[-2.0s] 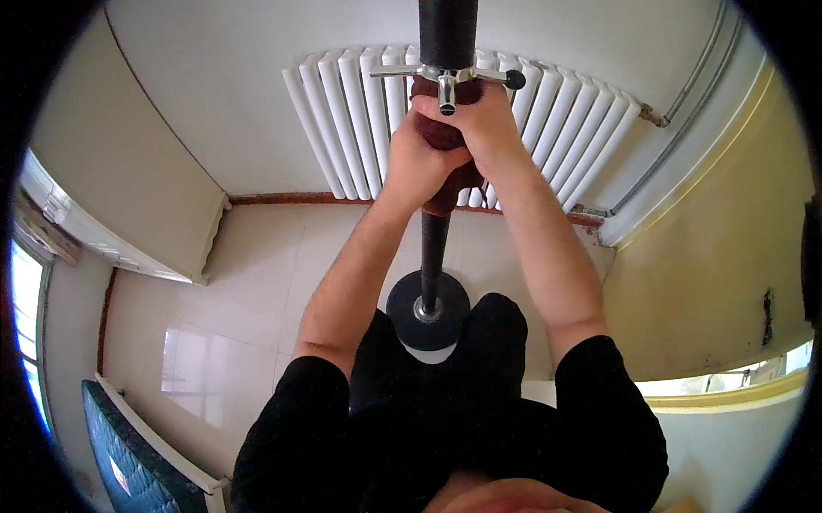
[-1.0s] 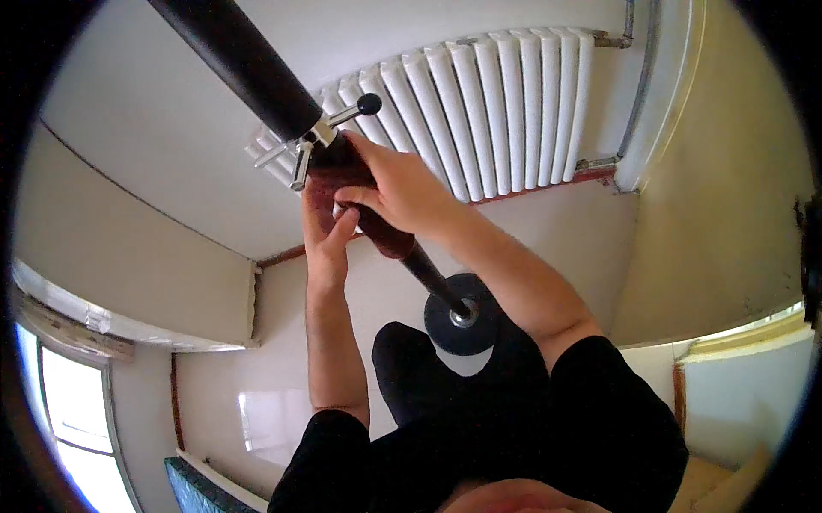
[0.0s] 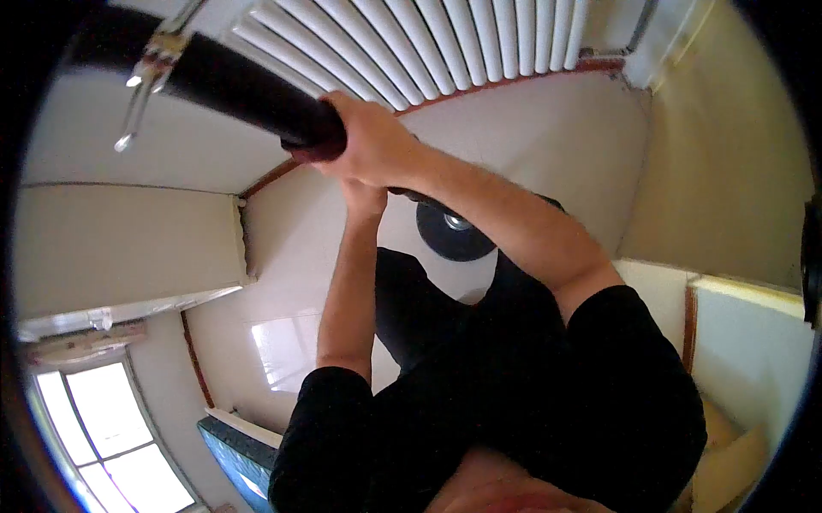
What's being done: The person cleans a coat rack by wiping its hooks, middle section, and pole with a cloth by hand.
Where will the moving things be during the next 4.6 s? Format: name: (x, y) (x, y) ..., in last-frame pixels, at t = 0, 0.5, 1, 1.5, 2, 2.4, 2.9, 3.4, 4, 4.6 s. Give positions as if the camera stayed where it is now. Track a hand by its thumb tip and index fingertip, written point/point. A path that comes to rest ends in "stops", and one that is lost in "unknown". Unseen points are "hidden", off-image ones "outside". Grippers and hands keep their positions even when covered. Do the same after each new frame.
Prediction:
black coat rack: (173, 58) (321, 173) (351, 192) (368, 207) (386, 215) (377, 219) (317, 184) (161, 77) (257, 31) (229, 79)
dark maroon cloth: (327, 144) (427, 200) (423, 199) (437, 202) (446, 205) (452, 209) (437, 204) (419, 201) (428, 202) (389, 34)
left hand: (387, 152)/(365, 131) (429, 197)/(432, 187) (420, 207)/(421, 200) (440, 210)/(442, 205) (457, 211)/(459, 207) (460, 210)/(462, 206) (441, 204)/(443, 199) (427, 207)/(424, 203) (430, 216)/(424, 191) (346, 184)/(336, 157)
right hand: (309, 165)/(319, 112) (414, 204)/(422, 179) (405, 196)/(420, 174) (423, 205)/(434, 186) (441, 212)/(442, 195) (446, 217)/(449, 199) (428, 207)/(436, 189) (412, 204)/(419, 179) (434, 202)/(418, 185) (411, 8)/(384, 3)

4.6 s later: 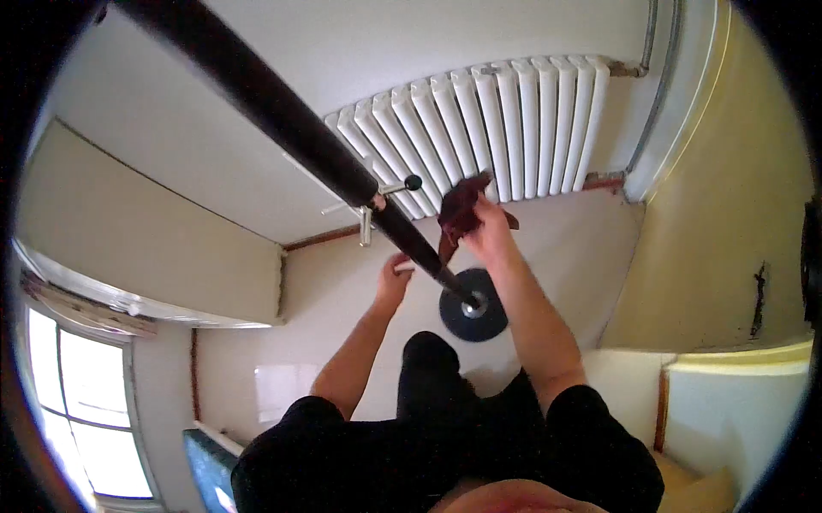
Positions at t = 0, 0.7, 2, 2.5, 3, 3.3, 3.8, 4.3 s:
black coat rack: (375, 205) (369, 197) (370, 208) (271, 171) (217, 231) (161, 239) (147, 225) (149, 224)
dark maroon cloth: (462, 209) (376, 176) (478, 166) (192, 48) (134, 155) (114, 175) (101, 187) (105, 202)
left hand: (410, 273)/(405, 253) (310, 176)/(325, 170) (304, 166)/(303, 148) (263, 71)/(242, 46) (206, 159)/(210, 135) (124, 178)/(134, 163) (128, 180)/(133, 171) (139, 192)/(142, 187)
right hand: (475, 197)/(462, 188) (365, 181)/(351, 178) (481, 143)/(463, 137) (166, 68)/(202, 27) (127, 140)/(134, 108) (107, 163)/(111, 141) (94, 180)/(98, 166) (102, 197)/(103, 186)

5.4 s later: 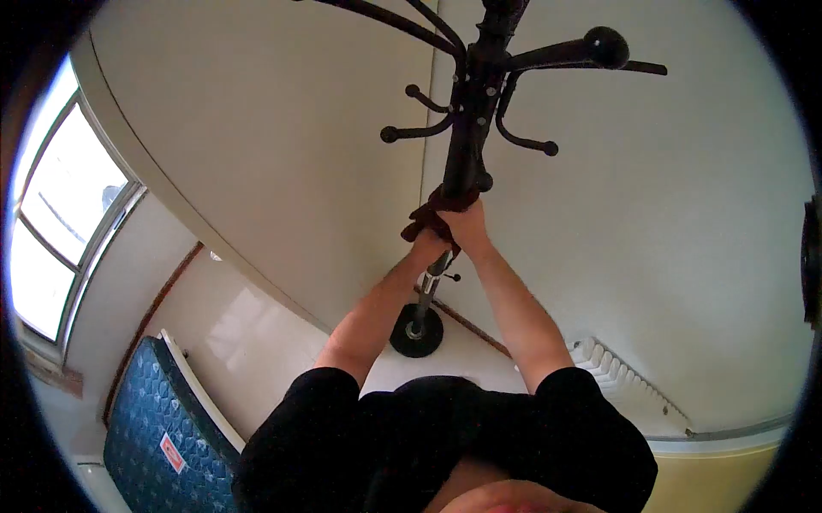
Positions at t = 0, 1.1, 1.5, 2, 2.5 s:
black coat rack: (437, 267) (442, 282) (436, 278) (443, 284) (443, 284)
dark maroon cloth: (437, 213) (446, 217) (458, 218) (566, 298) (621, 382)
left hand: (454, 237)/(454, 215) (465, 238)/(457, 221) (445, 235)/(443, 219) (459, 304)/(449, 290) (622, 380)/(622, 375)
right hand: (439, 207)/(444, 191) (440, 220)/(454, 199) (445, 224)/(458, 200) (544, 314)/(556, 298) (617, 396)/(620, 389)

